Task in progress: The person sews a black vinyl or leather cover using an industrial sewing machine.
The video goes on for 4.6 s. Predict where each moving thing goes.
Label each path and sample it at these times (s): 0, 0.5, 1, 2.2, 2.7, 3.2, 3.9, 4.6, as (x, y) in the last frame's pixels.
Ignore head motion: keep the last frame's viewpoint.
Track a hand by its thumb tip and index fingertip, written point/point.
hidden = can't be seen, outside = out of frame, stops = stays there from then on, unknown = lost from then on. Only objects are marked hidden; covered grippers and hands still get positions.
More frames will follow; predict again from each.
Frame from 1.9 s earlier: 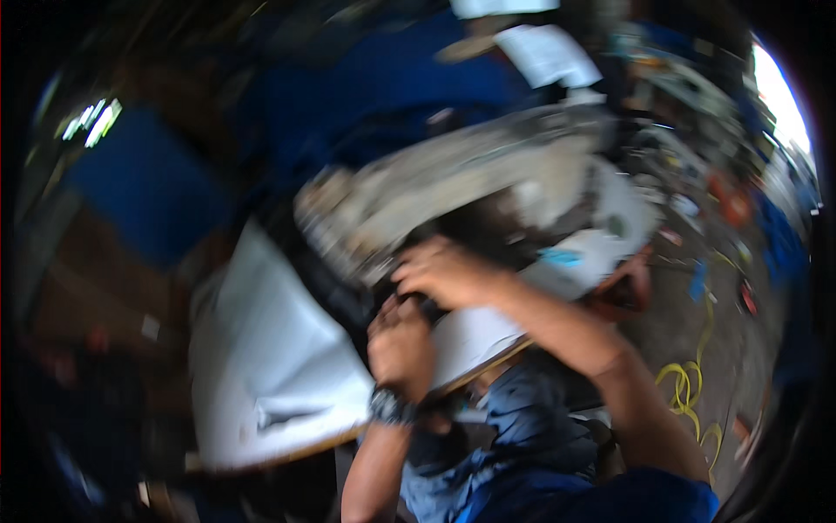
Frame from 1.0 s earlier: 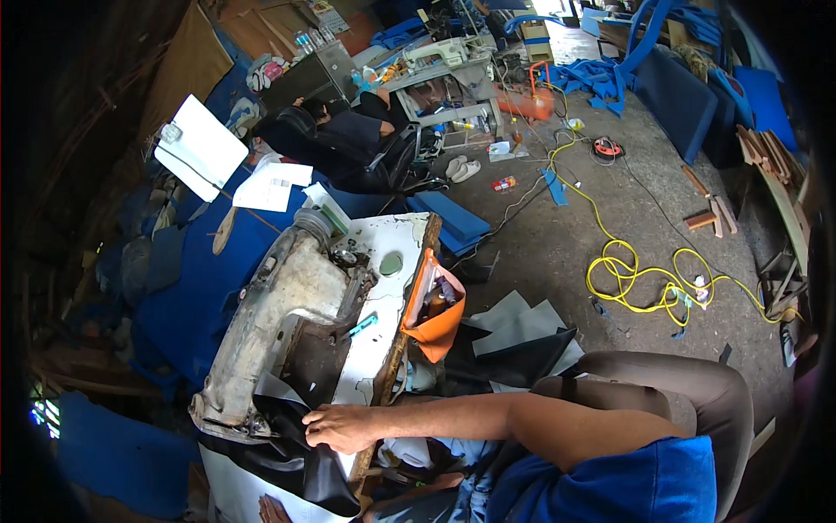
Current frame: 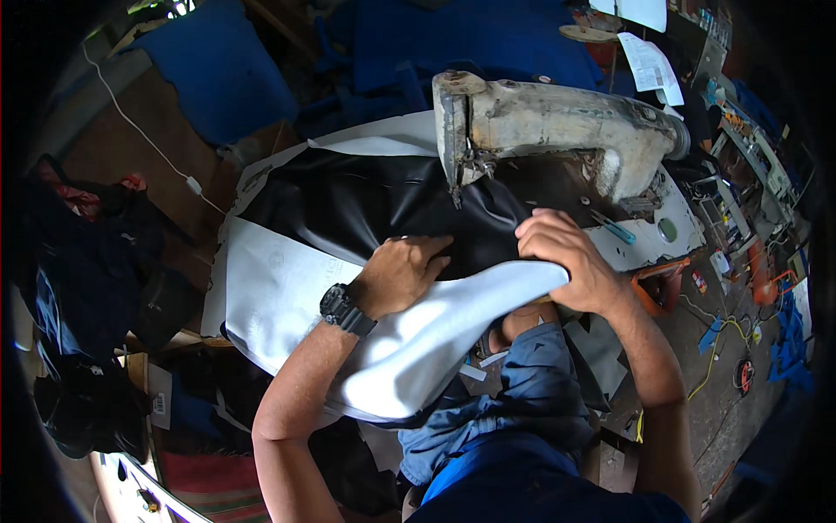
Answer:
black vinyl cover with white backing: (372, 248) (380, 249) (398, 261) (391, 245) (392, 237) (382, 250) (383, 248) (380, 242)
left hand: (441, 261)/(447, 239) (465, 285)/(467, 248) (455, 272)/(460, 259) (449, 269)/(449, 257) (426, 260)/(430, 252) (449, 278)/(454, 268) (453, 275)/(457, 260) (447, 255)/(451, 244)
right hand: (530, 279)/(529, 259) (538, 299)/(547, 264) (636, 266)/(643, 244) (434, 251)/(440, 239) (438, 260)/(440, 246) (479, 265)/(472, 248) (478, 262)/(472, 239) (477, 237)/(469, 224)

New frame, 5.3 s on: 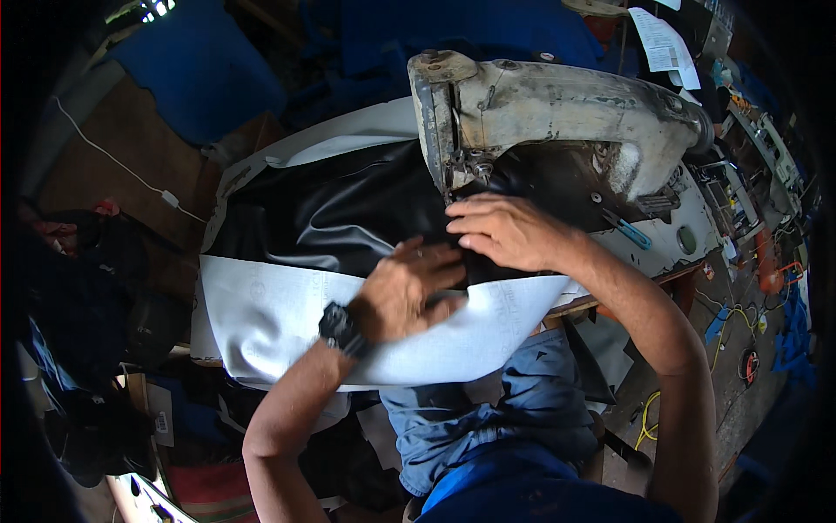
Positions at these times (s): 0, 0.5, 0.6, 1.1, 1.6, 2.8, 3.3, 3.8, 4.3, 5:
black vinyl cover with white backing: (366, 248) (371, 281) (376, 280) (359, 272) (368, 255) (363, 251) (361, 245) (358, 233) (350, 224) (337, 252)
left hand: (455, 305)/(459, 277) (471, 387)/(456, 384) (456, 351)/(453, 332) (439, 299)/(446, 291) (456, 315)/(453, 281) (454, 296)/(454, 272) (452, 285)/(453, 261) unknown
right hand: (466, 240)/(460, 229) (503, 347)/(498, 324) (507, 334)/(502, 318) (510, 311)/(481, 251) (513, 296)/(505, 289) (510, 282)/(499, 268) (510, 270)/(494, 255) (503, 249)/(487, 232) (495, 229)/(480, 212) (486, 330)/(474, 284)

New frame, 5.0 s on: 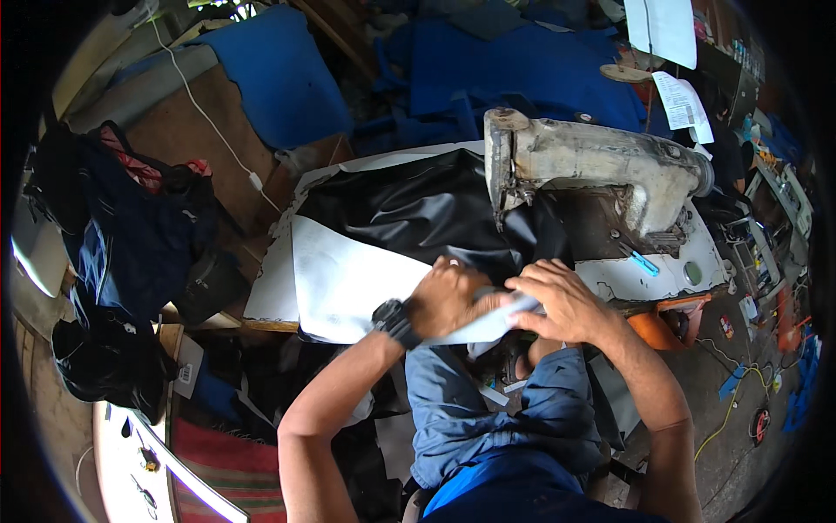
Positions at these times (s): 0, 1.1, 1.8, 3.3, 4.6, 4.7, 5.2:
black vinyl cover with white backing: (411, 242) (427, 239) (429, 231) (430, 231) (426, 221) stops
left hand: (506, 309)/(486, 285) (469, 306)/(484, 275) (487, 313)/(502, 275) (470, 303)/(495, 278) (480, 288)/(487, 269) (481, 285)/(488, 265) (471, 284)/(491, 267)
right hand: (518, 321)/(513, 284) (531, 293)/(517, 274) (541, 298)/(523, 276) (540, 282)/(523, 271) (535, 270)/(518, 261) (536, 266)/(518, 257) (531, 272)/(509, 258)

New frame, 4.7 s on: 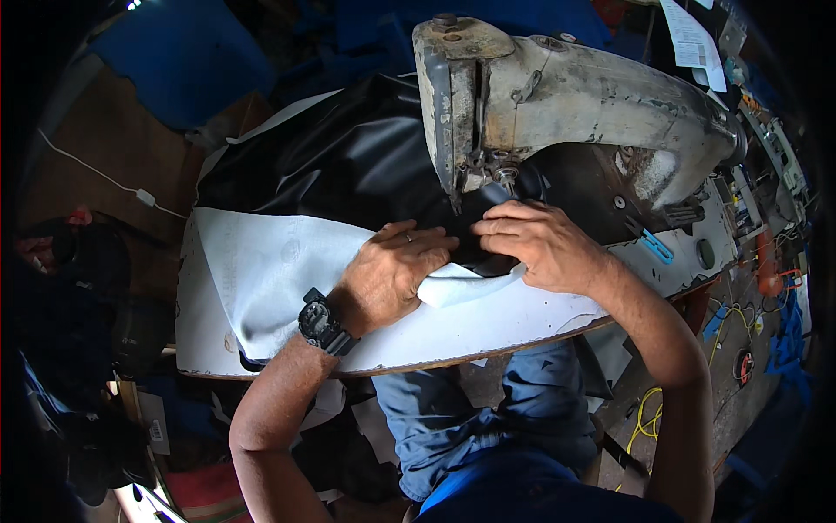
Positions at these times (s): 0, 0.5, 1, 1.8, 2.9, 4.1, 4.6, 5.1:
black vinyl cover with white backing: (350, 209) (347, 205) (350, 201) (347, 200) (347, 185) stops
left hand: (440, 288)/(446, 260) (426, 287)/(451, 265) (439, 297)/(460, 256) (449, 288)/(460, 268) (441, 266)/(460, 239) (436, 262)/(458, 247) (438, 250)/(451, 237) (435, 258)/(451, 246)
right hand: (513, 253)/(487, 243) (507, 262)/(476, 249) (510, 266)/(487, 251) (512, 264)/(492, 254) (497, 249)/(475, 235) (504, 256)/(484, 247) (495, 245)/(475, 237) (498, 256)/(479, 247)

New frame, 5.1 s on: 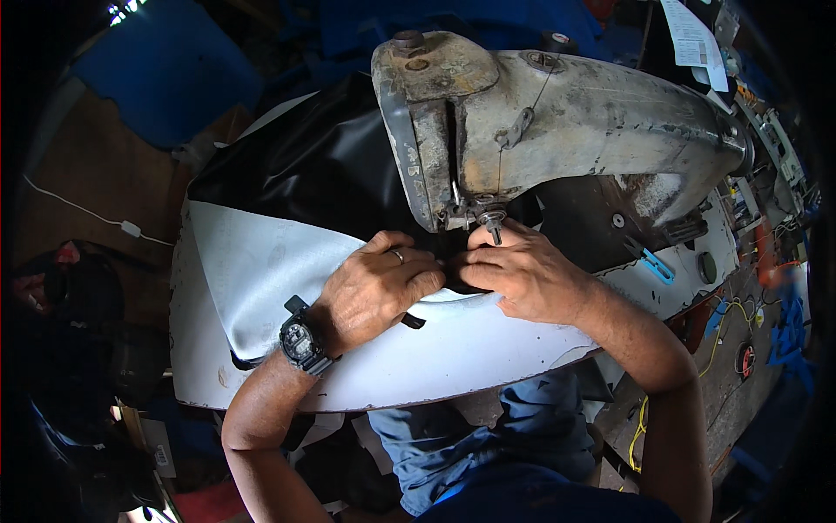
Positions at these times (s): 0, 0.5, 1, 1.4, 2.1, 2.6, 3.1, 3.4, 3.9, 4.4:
black vinyl cover with white backing: (327, 213) (326, 213) (325, 214) (322, 224) (316, 235) (314, 239) (314, 242) (319, 242) (317, 329) (335, 328)
left hand: (421, 290)/(438, 277) (422, 286)/(436, 269) (424, 282)/(437, 261) (415, 300)/(436, 271) (432, 288)/(448, 267) (425, 301)/(446, 267) (434, 291)/(449, 258) (442, 304)/(432, 263) (375, 396)/(348, 368) (431, 320)/(445, 277)
right hand: (488, 283)/(467, 276) (484, 276)/(463, 268) (481, 284)/(463, 272) (487, 289)/(467, 273) (493, 271)/(474, 259) (491, 274)/(472, 264) (497, 267)/(472, 255) (497, 264)/(472, 250) (493, 290)/(466, 267) (492, 306)/(482, 287)

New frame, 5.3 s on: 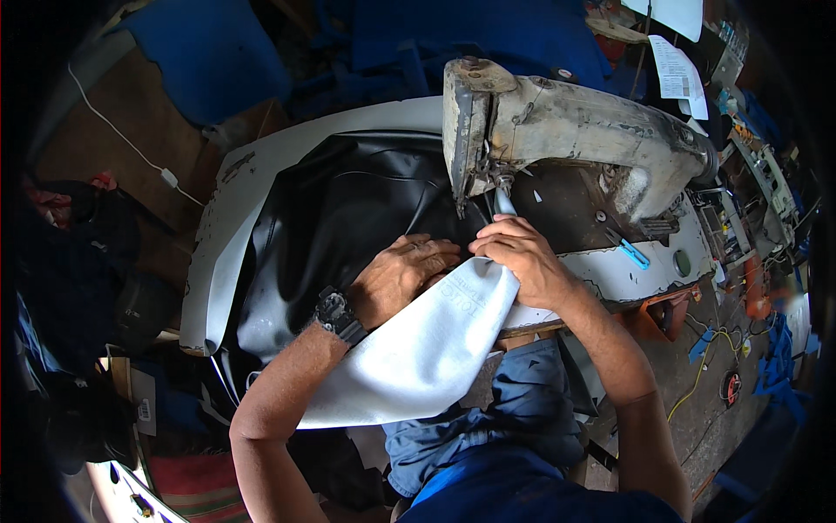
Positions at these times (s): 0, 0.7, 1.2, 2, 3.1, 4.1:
black vinyl cover with white backing: (363, 272) (364, 272) (366, 272) (383, 319) (383, 307) (408, 320)
left hand: (446, 287)/(456, 258) (452, 285)/(459, 250) (455, 266)/(460, 235) (339, 312)/(332, 281) (331, 266)/(298, 233) (456, 301)/(465, 268)
right hand: (491, 267)/(477, 252) (495, 259)/(477, 244) (500, 241)/(486, 227) (541, 352)/(520, 348) (554, 380)/(562, 375) (558, 369)/(556, 322)

